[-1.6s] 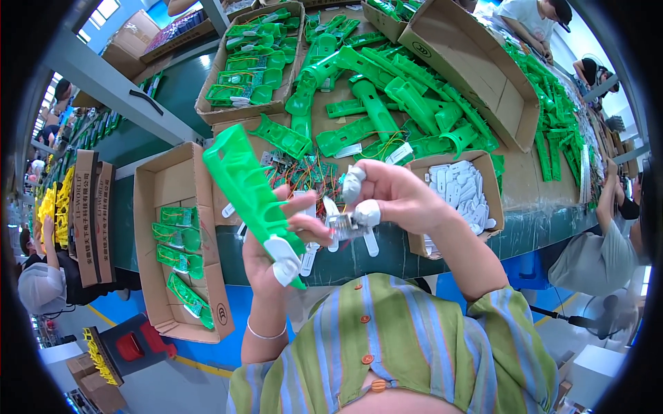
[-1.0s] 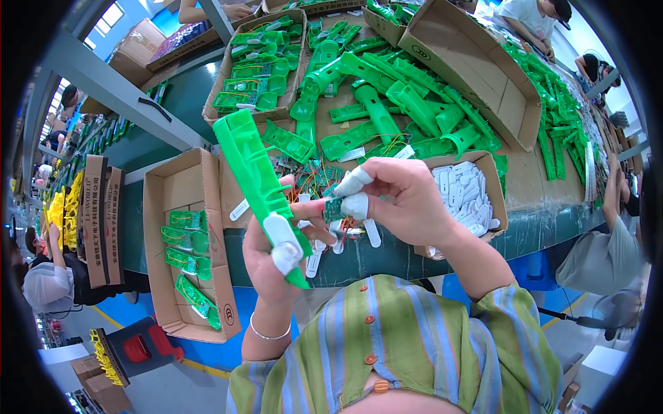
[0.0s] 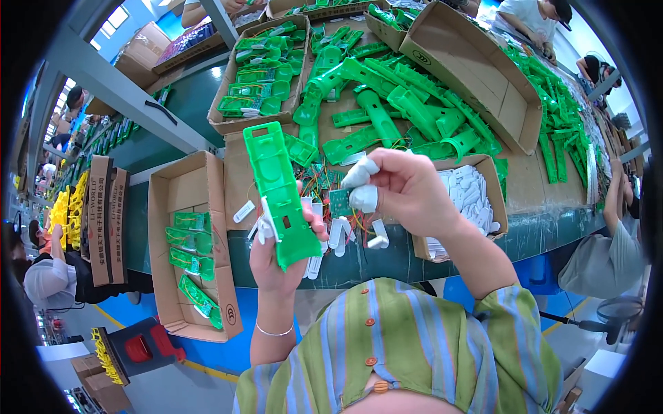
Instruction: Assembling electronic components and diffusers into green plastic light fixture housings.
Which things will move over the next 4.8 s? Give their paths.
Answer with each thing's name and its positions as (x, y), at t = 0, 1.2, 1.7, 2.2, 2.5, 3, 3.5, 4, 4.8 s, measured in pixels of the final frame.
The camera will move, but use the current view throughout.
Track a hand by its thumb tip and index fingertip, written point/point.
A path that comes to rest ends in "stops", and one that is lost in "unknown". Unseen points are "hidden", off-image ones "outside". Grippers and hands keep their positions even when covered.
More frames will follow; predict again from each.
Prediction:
green plastic housing: (280, 195) (307, 192) (306, 193) (312, 200) (313, 201) (276, 172) (303, 196) (291, 201) (333, 222)
wired circuit board with white diffuser: (340, 202) (324, 225) (323, 228) (323, 231) (321, 236) (288, 209) (315, 230) (324, 236) (339, 258)
white plastic cover: (268, 219) (299, 225) (307, 226) (304, 238) (303, 247) (271, 207) (297, 230) (308, 248) (322, 259)
left hand: (264, 228)/(294, 186) (298, 228)/(311, 205) (308, 233)/(316, 211) (330, 242)/(323, 214) (328, 247)/(322, 224) (292, 210)/(279, 179) (331, 239)/(326, 211) (339, 245)/(312, 214) (343, 266)/(329, 221)
right hand: (357, 196)/(354, 179) (336, 240)/(327, 224) (343, 244)/(334, 230) (349, 236)/(344, 207) (343, 246)/(339, 223) (359, 255)/(352, 257) (395, 170)/(385, 156) (338, 257)/(349, 232) (375, 205)/(354, 174)

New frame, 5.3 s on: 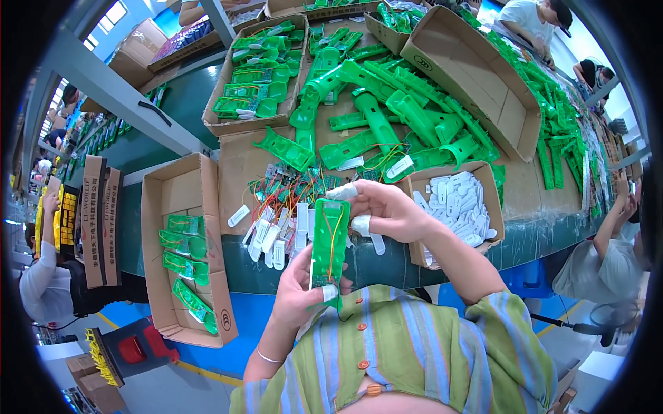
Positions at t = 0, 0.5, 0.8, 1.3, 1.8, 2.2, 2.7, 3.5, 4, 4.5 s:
green plastic housing: (330, 244) (290, 239) (280, 237) (177, 199) (182, 204) stops
wired circuit board with white diffuser: (325, 282) (296, 276) (286, 272) (228, 232) (191, 204) stops
white plastic cover: (312, 274) (284, 276) (275, 270) hidden hidden hidden hidden hidden hidden hidden
green plastic housing: (286, 150) (286, 150) (286, 150) (279, 146) (318, 195) (328, 194) (315, 210) (305, 230) (227, 222) (209, 228)
white plastic cover: hidden hidden hidden hidden hidden hidden (375, 212) (328, 256) (239, 233) (230, 243)
wired circuit board with white diffuser: hidden hidden hidden hidden hidden hidden hidden hidden (302, 167) (287, 149)
left hand: (337, 293)/(334, 249) (310, 289)/(301, 245) (303, 278)/(293, 239) (174, 199)/(170, 192) (305, 229)/(297, 189) (339, 237)/(308, 188) (334, 242)/(309, 204) (330, 264)/(291, 227) (240, 238)/(242, 216) (231, 246)/(223, 219)
right hand: (351, 222)/(338, 197) (294, 211)/(278, 191) (279, 202)/(268, 186) (301, 161)/(304, 129) (397, 183)/(378, 176) (424, 203)/(425, 196) (381, 209)/(367, 207) (334, 251)/(333, 249) (312, 167)/(311, 161) (297, 159)/(295, 148)

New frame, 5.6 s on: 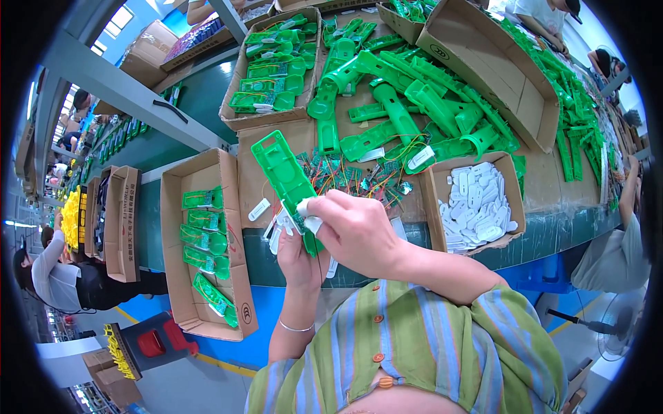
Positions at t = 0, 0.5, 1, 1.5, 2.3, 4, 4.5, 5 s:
green plastic housing: (289, 186) (294, 186) (292, 186) (299, 187) (298, 184) (315, 183) (306, 192) (288, 169)
white plastic cover: (290, 217) (291, 217) (293, 221) (294, 219) (294, 216) (312, 223) (303, 240) (284, 204)
wired circuit board with white diffuser: (308, 215) (316, 217) (319, 221) (325, 217) (313, 221) (326, 226) (323, 234) (300, 202)
left hand: (289, 225)/(300, 199) (289, 225)/(303, 200) (293, 228)/(304, 204) (289, 225)/(306, 201) (291, 220)/(298, 195) (331, 232)/(327, 201) (326, 241)/(325, 208) (306, 205)/(282, 164)
right hand: (322, 219)/(311, 201) (330, 234)/(320, 215) (334, 241)/(324, 222) (336, 234)/(321, 217) (340, 238)/(328, 220) (355, 237)/(345, 226) (357, 244)/(336, 203) (379, 222)/(372, 228)

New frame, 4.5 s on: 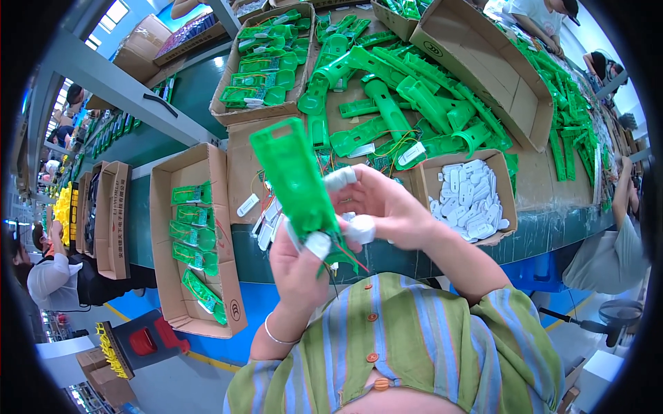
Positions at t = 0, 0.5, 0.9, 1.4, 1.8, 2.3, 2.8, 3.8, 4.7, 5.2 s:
green plastic housing: (297, 186) (280, 164) (299, 180) (333, 186) (325, 184) (328, 190) (346, 200) (358, 229) (207, 179) hidden
white plastic cover: (293, 235) (275, 199) (290, 211) (321, 226) (321, 231) (329, 240) (327, 245) (323, 255) hidden hidden
wired circuit board with white diffuser: (314, 230) (291, 197) (305, 214) (340, 228) (340, 229) (345, 233) (355, 234) (343, 269) hidden hidden
green plastic housing: hidden hidden hidden hidden hidden (473, 140) (473, 140) (473, 140) (472, 119) (320, 196)
left hand: (316, 237)/(316, 203) (297, 200)/(274, 159) (322, 216)/(317, 188) (357, 237)/(350, 203) (357, 237)/(346, 201) (363, 245)/(343, 199) (356, 245)/(333, 200) (352, 281)/(351, 233) (254, 200)/(252, 182) (326, 228)/(324, 213)
right hand: (348, 240)/(327, 198) (370, 219)/(363, 225) (452, 276)/(358, 175) (448, 171)/(429, 145) (373, 240)/(373, 223) (354, 250)/(360, 236) (399, 178)/(389, 170) (377, 193)/(367, 168) (478, 168)/(481, 147) (444, 191)/(446, 184)

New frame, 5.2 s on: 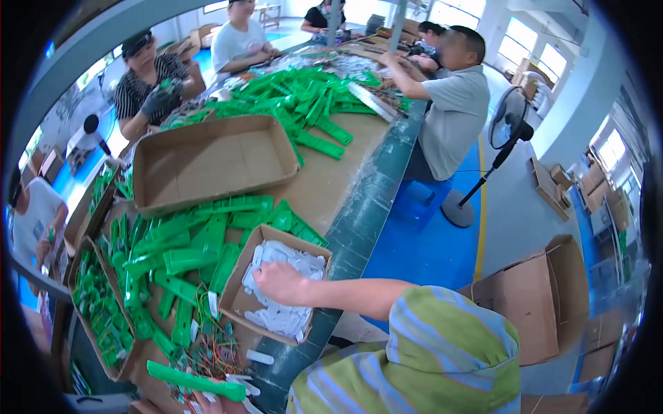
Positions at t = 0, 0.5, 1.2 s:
green plastic housing: (197, 382) (199, 372) (203, 369)
white plastic cover: hidden (222, 319) (220, 372)
left hand: (224, 393)/(215, 385) (223, 385)/(223, 375) (218, 379)/(215, 368)
right hand: (266, 287)/(262, 281) (240, 327)/(227, 321) (230, 375)/(219, 366)

